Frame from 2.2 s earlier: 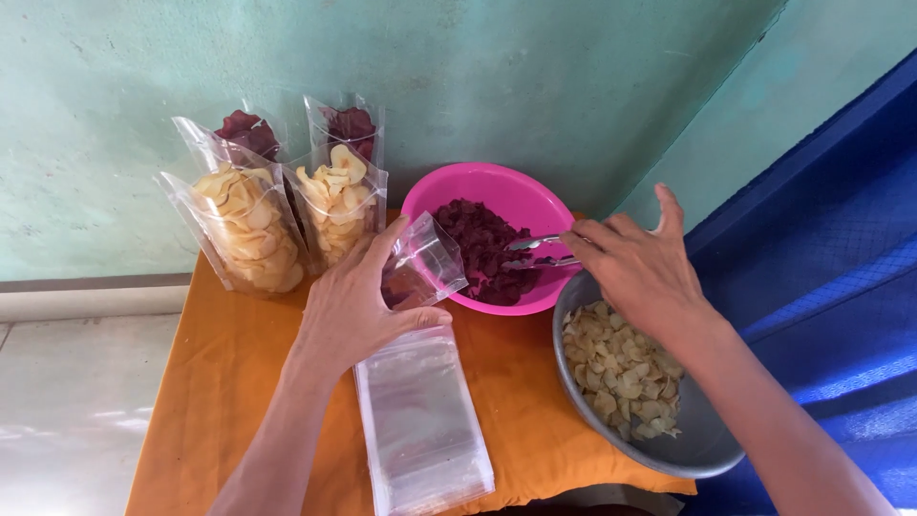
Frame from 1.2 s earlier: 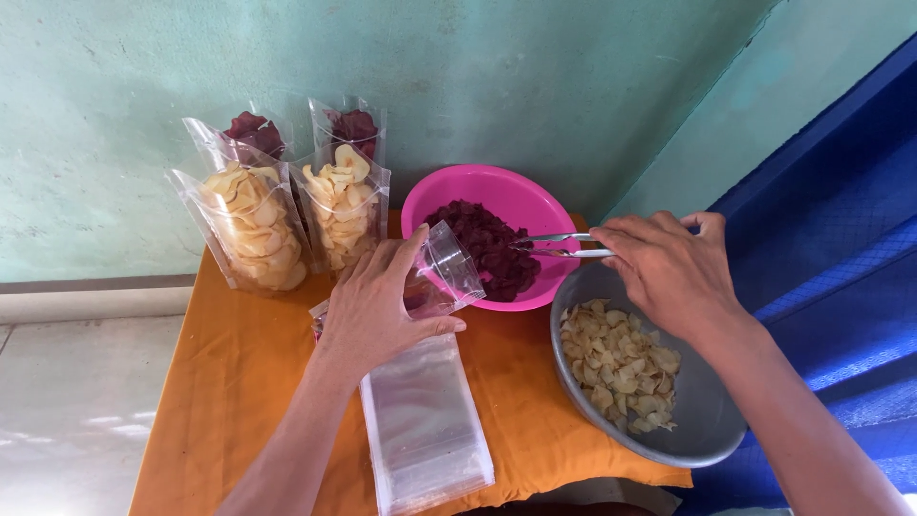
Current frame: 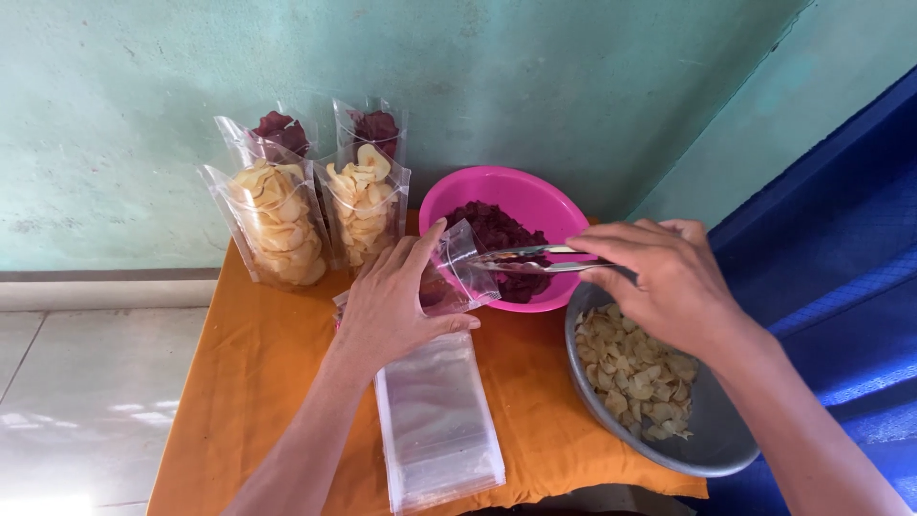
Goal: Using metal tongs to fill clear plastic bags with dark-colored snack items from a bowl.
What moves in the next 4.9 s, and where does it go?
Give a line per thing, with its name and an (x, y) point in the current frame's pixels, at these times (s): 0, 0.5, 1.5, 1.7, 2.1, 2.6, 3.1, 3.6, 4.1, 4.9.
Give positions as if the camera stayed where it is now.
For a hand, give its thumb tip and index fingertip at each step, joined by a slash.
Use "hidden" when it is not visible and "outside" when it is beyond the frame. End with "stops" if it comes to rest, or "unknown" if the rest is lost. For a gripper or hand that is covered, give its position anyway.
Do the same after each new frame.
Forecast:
metal tongs: (545, 259) (590, 249) (586, 236) (566, 246) (565, 240) (569, 234) (525, 249) (586, 226) (523, 250) (551, 254)
clear plastic bag partly filled with dark chips: (440, 281) (430, 270) (433, 271) (433, 270) (431, 268) (427, 265) (426, 264) (431, 266) (435, 273) (430, 265)
left hand: (476, 324)/(442, 220) (471, 306)/(424, 210) (468, 308)/(430, 215) (472, 305)/(429, 214) (472, 308)/(423, 210) (467, 299)/(418, 208) (467, 295)/(417, 206) (462, 302)/(423, 212) (477, 309)/(427, 210) (468, 298)/(418, 206)
right hand: (586, 274)/(569, 241) (615, 266)/(606, 241) (618, 253)/(609, 225) (604, 264)/(591, 231) (601, 252)/(591, 230) (590, 252)/(587, 224) (567, 262)/(541, 244) (628, 239)/(609, 217) (561, 259)/(537, 230) (594, 272)/(568, 248)

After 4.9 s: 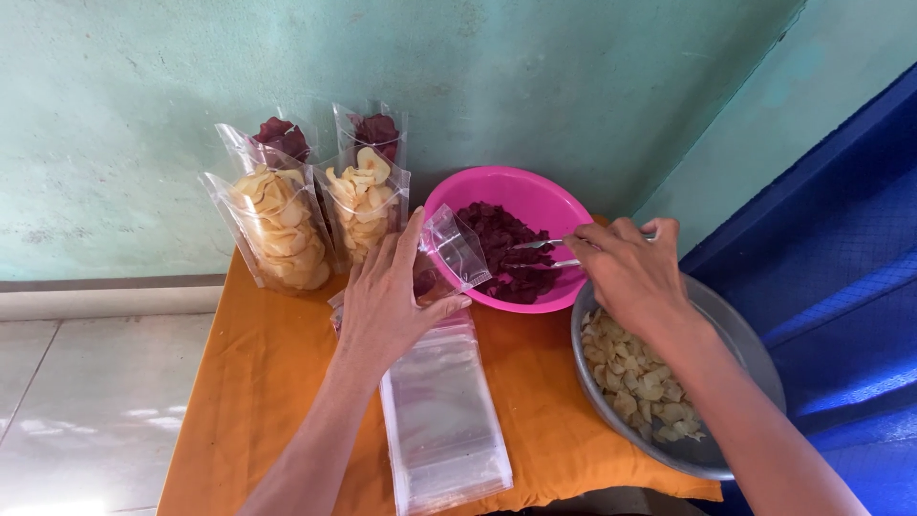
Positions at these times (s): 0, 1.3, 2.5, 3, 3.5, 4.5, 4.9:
metal tongs: (556, 254) (552, 259) (579, 247) (573, 256) (581, 243) (584, 246) (573, 237)
right hand: (600, 272)/(573, 248) (591, 272)/(573, 243) (635, 263)/(607, 257) (602, 260)/(588, 238) (606, 261)/(603, 233) (621, 260)/(605, 248) (603, 258)/(597, 228)

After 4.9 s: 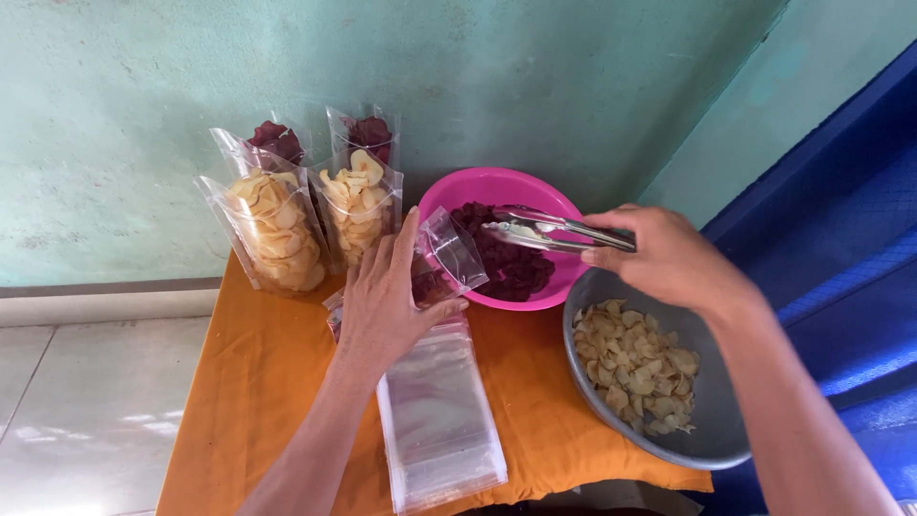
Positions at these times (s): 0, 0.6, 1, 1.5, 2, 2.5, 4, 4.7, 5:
metal tongs: (559, 232) (557, 276) stops
clear plastic bag partly filled with dark chips: (431, 269) (429, 255) (440, 298) (436, 291) (451, 281) (452, 286) (452, 289) (437, 302) (441, 304)
left hand: (468, 306)/(413, 207) (494, 273)/(361, 176) (410, 323)/(413, 327) (399, 333)/(398, 345) (401, 335)/(402, 349) (410, 337)/(405, 346) (414, 338)/(410, 345) (400, 335)/(401, 339) (398, 335)/(402, 344)
right hand: (589, 252)/(583, 224) (439, 335)/(435, 314) (475, 318)/(468, 319) (473, 335)/(464, 338) (488, 337)/(480, 351) (488, 338)/(486, 332) (495, 334)/(489, 332) (489, 338)/(479, 349) (483, 340)/(476, 344)

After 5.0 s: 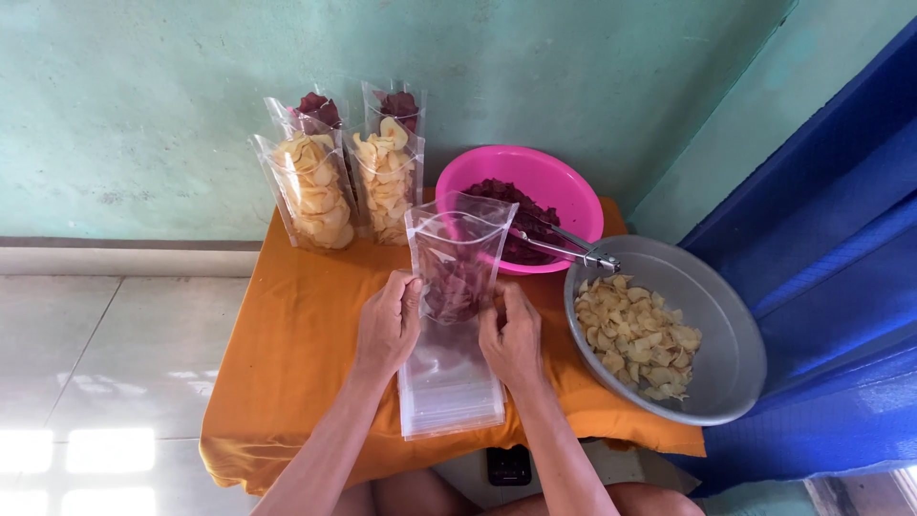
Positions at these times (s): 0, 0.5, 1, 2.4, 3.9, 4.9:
metal tongs: (565, 245) (565, 245) (565, 245) (560, 211) (577, 208) (559, 218)
clear plastic bag partly filled with dark chips: (456, 261) (450, 263) (437, 267) (433, 230) (431, 213) (426, 206)
left hand: (416, 283)/(419, 293) (412, 287)/(417, 289) (480, 313)/(385, 237) (456, 255)/(435, 194) (450, 237)/(419, 175) (461, 234)/(408, 162)
right hand: (492, 297)/(486, 300) (490, 303)/(483, 310) (480, 307)/(474, 315) (596, 214)/(574, 198) (597, 220)/(596, 199) (577, 227)/(578, 207)

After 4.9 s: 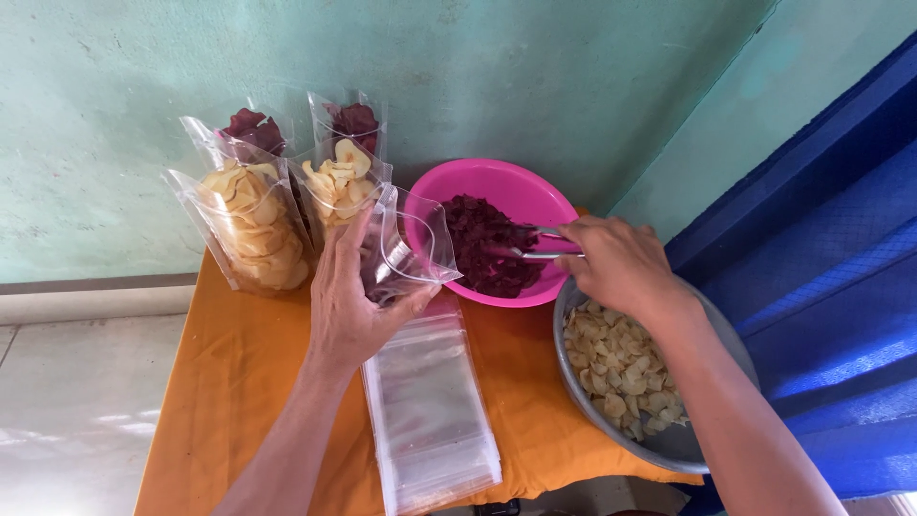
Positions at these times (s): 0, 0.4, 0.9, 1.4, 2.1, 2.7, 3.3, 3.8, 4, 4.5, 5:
metal tongs: (542, 245) (528, 229) (533, 251) (538, 249) (511, 217) (563, 234) (548, 216) (575, 233) (561, 233) (571, 227) (540, 235)
right hand: (564, 259)/(562, 233) (548, 252)/(551, 237) (547, 262)/(549, 253) (555, 266)/(553, 253) (542, 234)/(526, 217) (590, 239)/(572, 224) (551, 242)/(564, 210) (587, 252)/(602, 222) (570, 255)/(584, 224) (581, 245)/(591, 228) (552, 252)/(554, 236)

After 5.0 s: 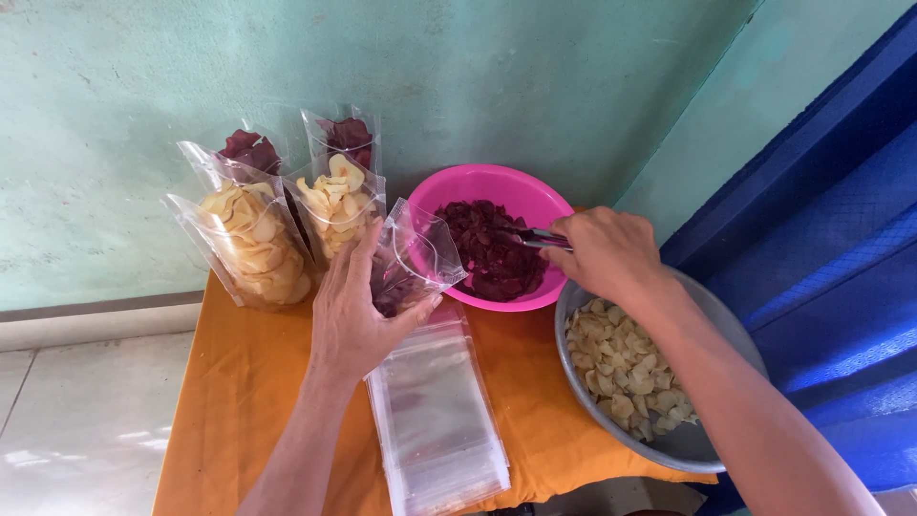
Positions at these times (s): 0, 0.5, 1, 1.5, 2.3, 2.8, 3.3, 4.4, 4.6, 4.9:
metal tongs: (537, 238) (536, 223) (556, 243) (547, 240) (527, 231) (523, 237) (531, 237) (529, 232) (539, 229) (566, 237)
right hand: (549, 255)/(551, 238) (589, 238)/(569, 237) (562, 261)/(571, 242) (555, 255)/(561, 245) (548, 242)/(557, 246) (538, 245)/(548, 250) (580, 257)/(565, 257) (546, 242)/(557, 249) (559, 239)/(570, 246) (588, 255)/(587, 238)

